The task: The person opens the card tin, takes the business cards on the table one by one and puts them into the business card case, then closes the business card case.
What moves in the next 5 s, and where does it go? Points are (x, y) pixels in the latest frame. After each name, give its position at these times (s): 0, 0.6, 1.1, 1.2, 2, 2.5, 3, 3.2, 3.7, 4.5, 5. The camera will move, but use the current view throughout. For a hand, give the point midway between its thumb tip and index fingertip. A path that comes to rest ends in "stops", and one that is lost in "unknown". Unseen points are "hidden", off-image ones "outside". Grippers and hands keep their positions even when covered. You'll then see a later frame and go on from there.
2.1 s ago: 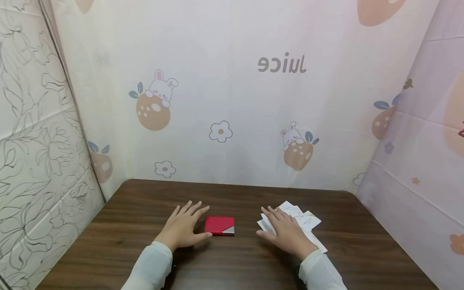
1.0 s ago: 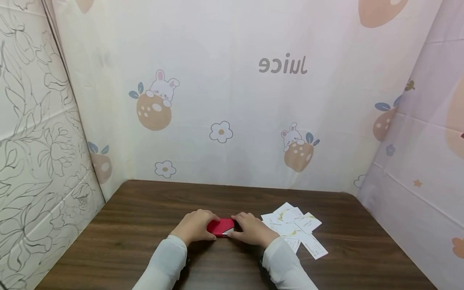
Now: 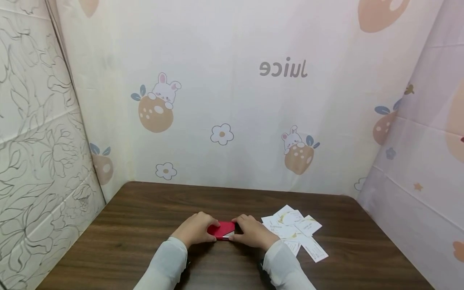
left hand: (225, 235) (223, 231) (218, 224) (217, 222) (218, 212) (219, 211) (220, 219) (219, 222) (219, 224) (218, 228) unknown
right hand: (238, 232) (237, 231) (237, 231) (237, 231) (240, 229) (240, 229) (240, 230) (240, 230) (240, 230) (241, 231) (259, 216)

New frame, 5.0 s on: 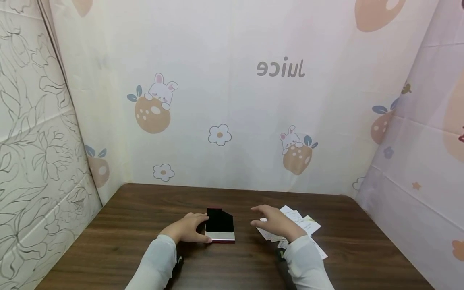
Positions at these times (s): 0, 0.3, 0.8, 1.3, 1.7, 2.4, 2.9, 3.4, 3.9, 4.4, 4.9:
white business card: (283, 233) (282, 233) (281, 233) (281, 232) (280, 232) (280, 232) (274, 228) (261, 218) (247, 218) (232, 219) (224, 223)
right hand: (258, 217) (273, 216) (288, 233) (288, 235) (289, 235) (292, 229) (286, 222) (273, 214) (259, 213) (246, 214) (239, 218)

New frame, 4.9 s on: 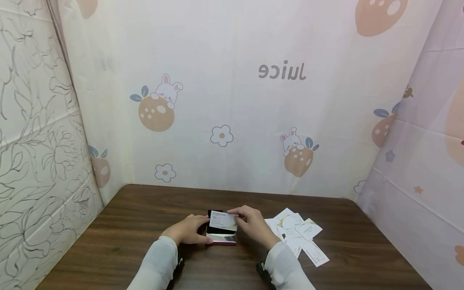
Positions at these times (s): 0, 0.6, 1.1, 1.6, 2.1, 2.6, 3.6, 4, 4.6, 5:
white business card: (223, 221) (220, 221) (220, 222) (219, 225) (219, 229) stops
right hand: (238, 216) (235, 215) (235, 216) (235, 224) (235, 229) (241, 221) (282, 232) stops

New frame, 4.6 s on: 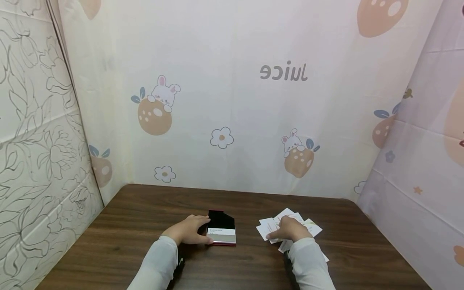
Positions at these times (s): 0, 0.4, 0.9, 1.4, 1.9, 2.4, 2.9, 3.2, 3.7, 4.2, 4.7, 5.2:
white business card: (272, 225) (269, 228) (266, 228) (261, 229) (258, 225) (242, 221) (225, 223) (223, 225) (222, 229) (222, 233) stops
right hand: (282, 236) (283, 239) (281, 235) (278, 228) (270, 220) (255, 216) (238, 218) (237, 220) (236, 223) (236, 232) stops

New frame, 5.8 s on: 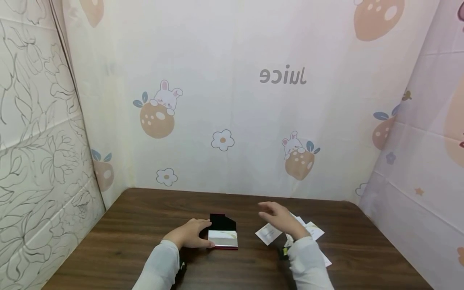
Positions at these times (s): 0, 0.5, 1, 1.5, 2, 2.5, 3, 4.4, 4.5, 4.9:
white business card: (313, 231) (313, 231) (313, 231) (309, 231) (309, 230) (313, 227) (312, 222) (302, 219) (301, 219) (294, 216)
right hand: (266, 211) (313, 215) (324, 225) (320, 231) (322, 229) (331, 224) (328, 221) (316, 217) (315, 216) (311, 216)

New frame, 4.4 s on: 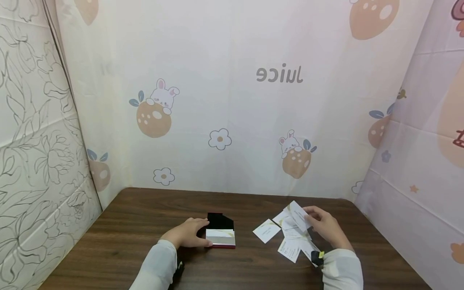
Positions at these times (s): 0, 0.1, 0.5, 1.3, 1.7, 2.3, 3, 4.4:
white business card: (299, 217) (298, 217) (291, 215) (263, 216) (243, 217) (222, 222) (221, 229) (220, 233)
right hand: (313, 215) (311, 214) (307, 214) (277, 213) (257, 214) (237, 218) (235, 224) (235, 233)

